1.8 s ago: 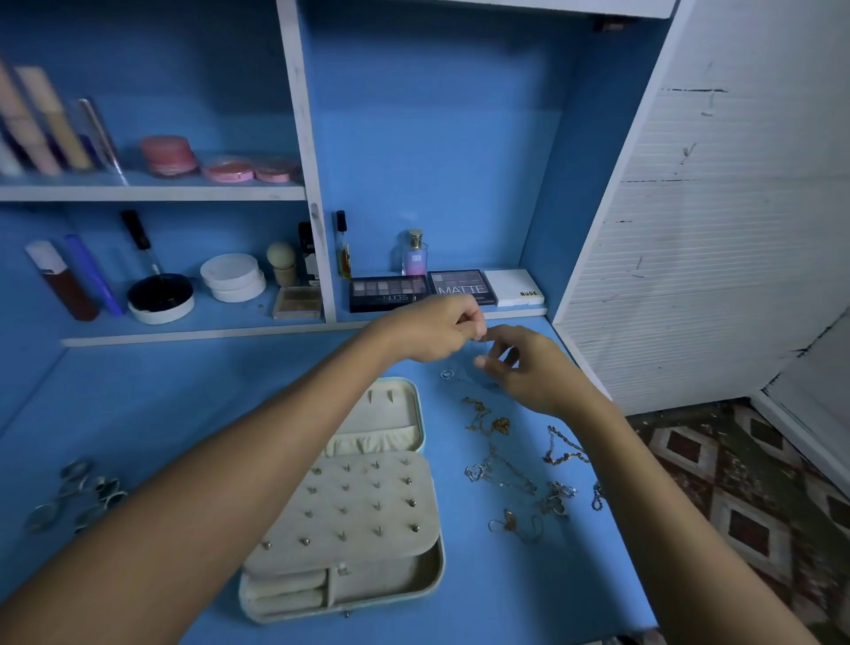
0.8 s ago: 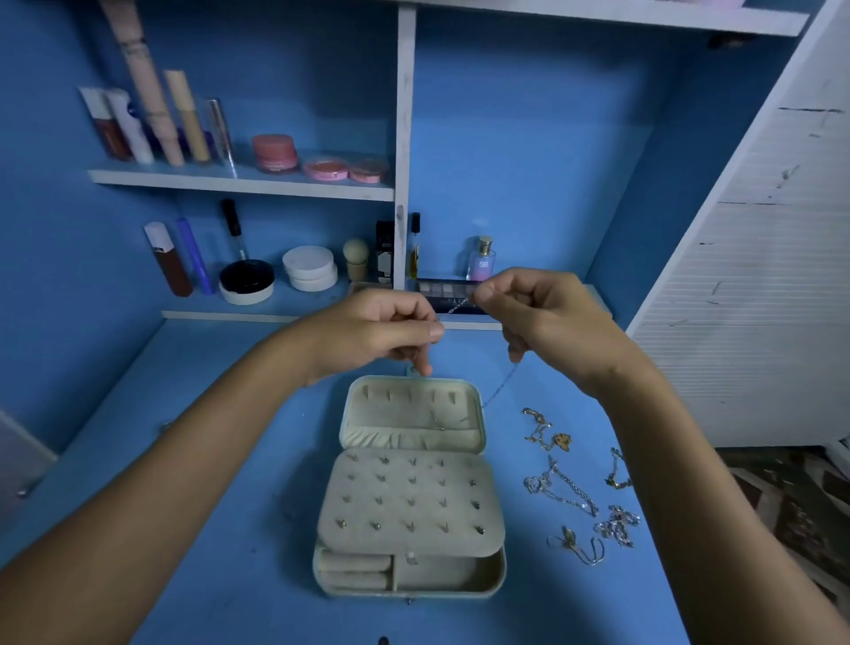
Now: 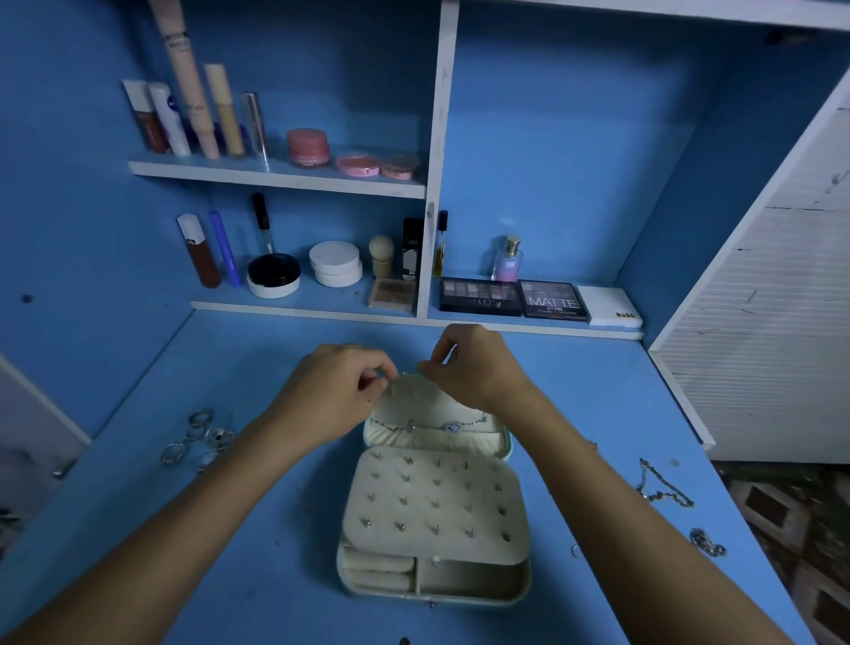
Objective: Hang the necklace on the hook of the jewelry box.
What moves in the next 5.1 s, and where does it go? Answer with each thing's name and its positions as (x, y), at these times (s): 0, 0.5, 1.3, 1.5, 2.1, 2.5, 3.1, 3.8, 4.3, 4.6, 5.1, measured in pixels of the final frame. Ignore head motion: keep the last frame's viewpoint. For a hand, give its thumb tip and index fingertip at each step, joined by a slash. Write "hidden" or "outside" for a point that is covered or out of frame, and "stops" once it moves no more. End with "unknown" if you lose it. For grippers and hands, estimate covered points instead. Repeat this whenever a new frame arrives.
thin silver necklace with small charm: (433, 424) (428, 425) (429, 425) (431, 425) (451, 424) (464, 421) (402, 416) (407, 421) (402, 415) (400, 415) hidden
left hand: (382, 378)/(396, 378) (373, 377)/(394, 382) (379, 391)/(390, 402) (396, 389)/(401, 390) (434, 409)/(435, 403) (458, 435)/(459, 421) (410, 393)/(413, 400) (408, 422)/(407, 421) (400, 410)/(404, 412) (400, 389)/(412, 388) (391, 414)/(398, 428)
right hand: (418, 360)/(438, 365) (414, 374)/(431, 380) (408, 395)/(432, 390) (425, 386)/(428, 390) (477, 376)/(456, 378) (500, 381)/(477, 381) (466, 402)/(464, 408) (434, 431)/(432, 426) (441, 432)/(431, 427) (444, 429)/(436, 430) (443, 422)/(437, 425)

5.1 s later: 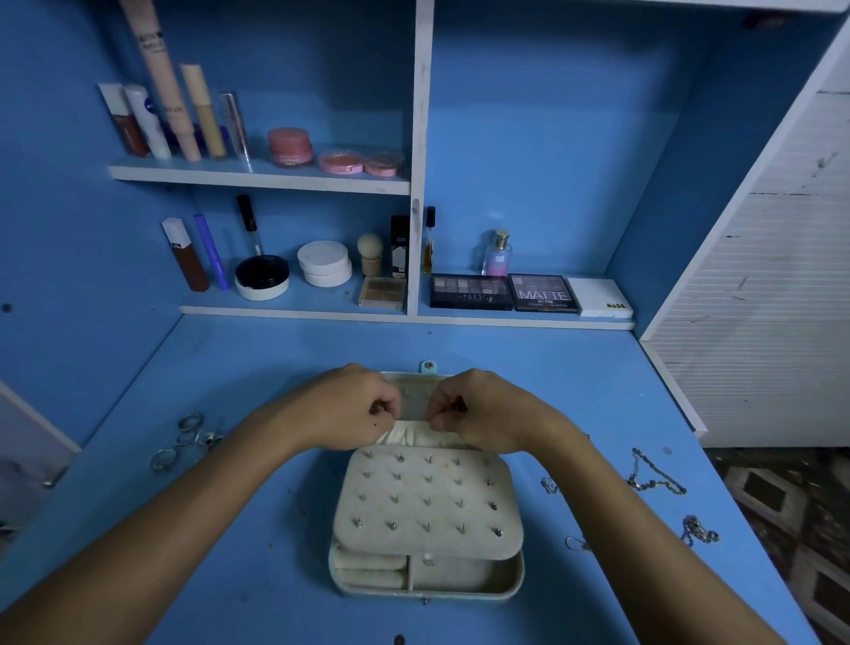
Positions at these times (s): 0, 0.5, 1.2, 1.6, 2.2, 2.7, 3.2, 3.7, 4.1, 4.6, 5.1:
gold necklace with gold pendant: (561, 430) (561, 430) (561, 430) (561, 430) (561, 430) (564, 431) (562, 419) (558, 410) (541, 385) (521, 354) (527, 379)
left hand: (382, 412)/(390, 426) (396, 426)/(388, 430) (396, 430)/(387, 427) (427, 406)/(425, 411) (544, 394)/(550, 395) (542, 397)/(545, 406) (550, 363)/(555, 370) (551, 341)/(556, 347) (533, 324)/(536, 329) (507, 301)/(511, 308) (464, 285)/(468, 291)
right hand: (435, 418)/(429, 421) (434, 417)/(429, 421) (436, 423)/(428, 425) (481, 398)/(474, 402) (571, 405)/(573, 411) (570, 419)/(568, 420) (576, 378)/(559, 370) (560, 391)/(548, 395) (549, 391)/(535, 392) (515, 383)/(510, 382) (504, 350)/(505, 353)

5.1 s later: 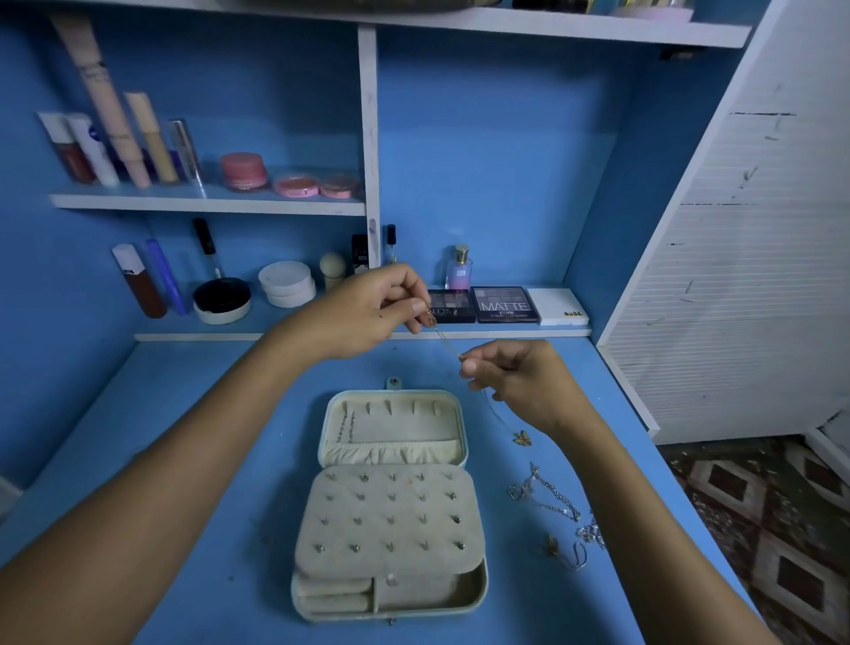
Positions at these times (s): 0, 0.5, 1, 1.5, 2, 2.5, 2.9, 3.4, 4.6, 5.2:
gold necklace with gold pendant: (483, 391) (450, 384) (412, 406) (397, 424) (389, 417) (397, 429) (395, 428) (392, 433) (387, 434) (382, 435)
left hand: (420, 302)/(424, 308) (384, 279)/(386, 287) (370, 281)/(374, 282) (377, 310)/(378, 313) (388, 325)/(389, 329) (371, 380)/(376, 380) (381, 377)/(381, 372) (359, 388)/(376, 390) (348, 399)/(357, 411) (341, 403)/(353, 408)
right hand: (463, 363)/(463, 367) (471, 309)/(457, 297) (421, 299)/(406, 311) (394, 369)/(403, 363) (393, 372)/(414, 353) (397, 366)/(392, 377) (407, 353)/(402, 361) (397, 385)/(403, 394) (393, 392)/(402, 399) (383, 386)/(396, 387)

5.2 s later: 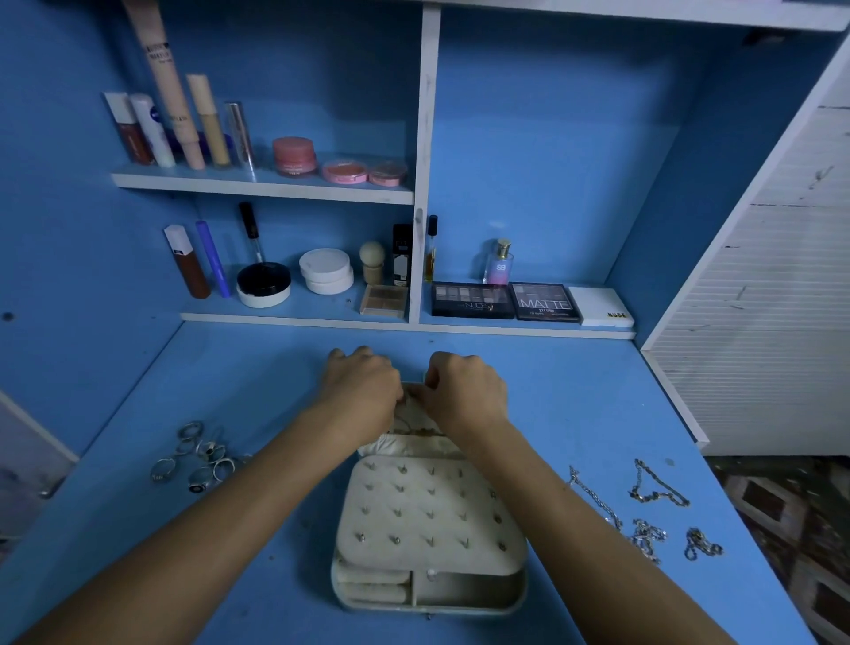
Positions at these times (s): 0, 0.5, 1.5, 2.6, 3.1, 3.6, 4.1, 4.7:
left hand: (380, 393)/(390, 399) (382, 393)/(390, 390) (411, 404)/(416, 396) (396, 407)/(405, 403) (432, 434)/(434, 426) (400, 397)/(417, 405) (406, 427)/(413, 445) (420, 436)/(413, 448)
right hand: (421, 379)/(434, 380) (424, 382)/(437, 383) (441, 391)/(441, 386) (469, 409)/(447, 408) (456, 443)/(452, 434) (454, 437)/(446, 436) stops

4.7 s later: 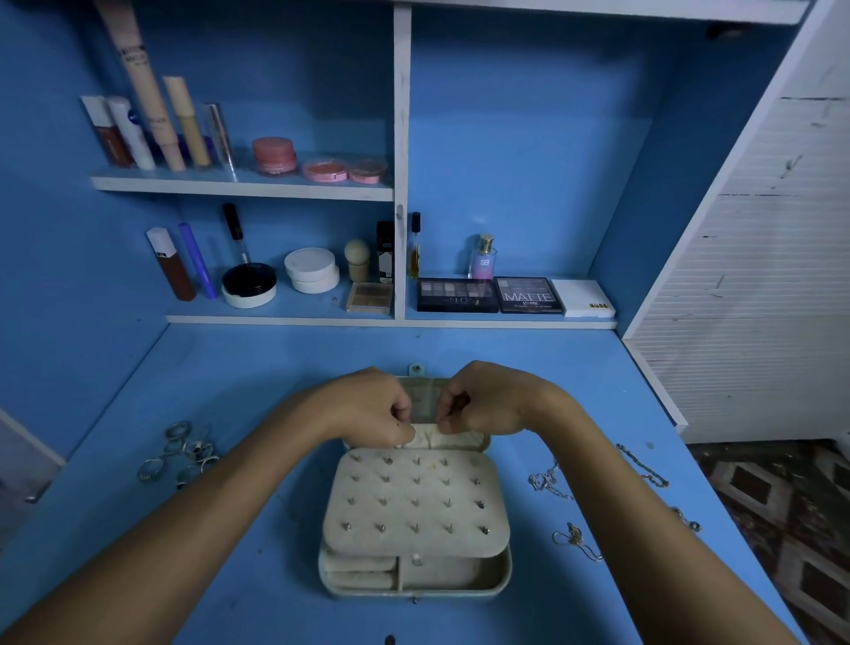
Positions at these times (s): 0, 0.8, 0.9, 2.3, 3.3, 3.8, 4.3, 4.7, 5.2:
silver necklace with ring pendant: (547, 481) (547, 481) (547, 481) (573, 485) (576, 480) (574, 476) (569, 459) (572, 453) (535, 421)
left hand: (407, 428)/(400, 439) (408, 434)/(405, 428) (407, 431)/(407, 429) (559, 458)/(568, 467) (552, 443)/(564, 446) (534, 420)/(543, 436) (567, 434)/(574, 421) (563, 404)/(557, 412) (498, 338)/(491, 350)
right hand: (440, 424)/(436, 423) (447, 427)/(439, 426) (448, 426)/(442, 421) (585, 477)/(581, 479) (592, 452)/(590, 443) (616, 433)/(599, 428) (607, 400)/(594, 391) (611, 391)/(606, 384) (589, 409)/(563, 413)

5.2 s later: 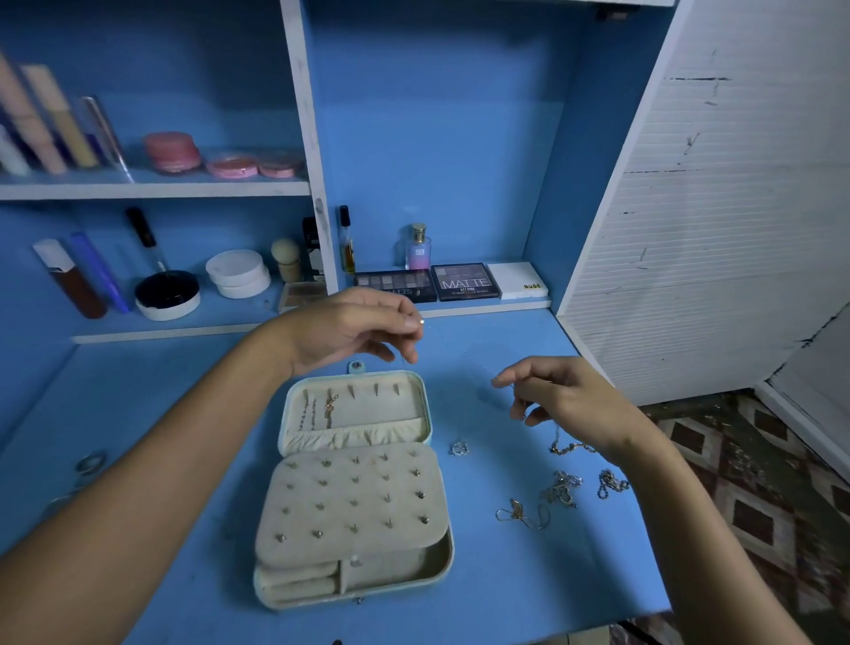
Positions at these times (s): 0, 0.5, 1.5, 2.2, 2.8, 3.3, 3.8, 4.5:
silver necklace with ring pendant: (456, 406) (416, 361) (358, 364) (365, 427) (363, 427) (366, 425) (370, 420) (389, 405)
left hand: (418, 327)/(416, 340) (404, 270)/(408, 286) (335, 303)/(338, 316) (325, 381)/(346, 378) (318, 385)/(336, 393) (348, 402)/(358, 392) (346, 416)/(355, 408) (359, 389)/(364, 386)
right hand: (519, 387)/(495, 393) (445, 364)/(444, 368) (374, 310)/(375, 328) (369, 365)/(391, 377) (375, 375)/(390, 376) (388, 385)/(399, 388) (421, 395)/(391, 392) (397, 385)/(377, 361)

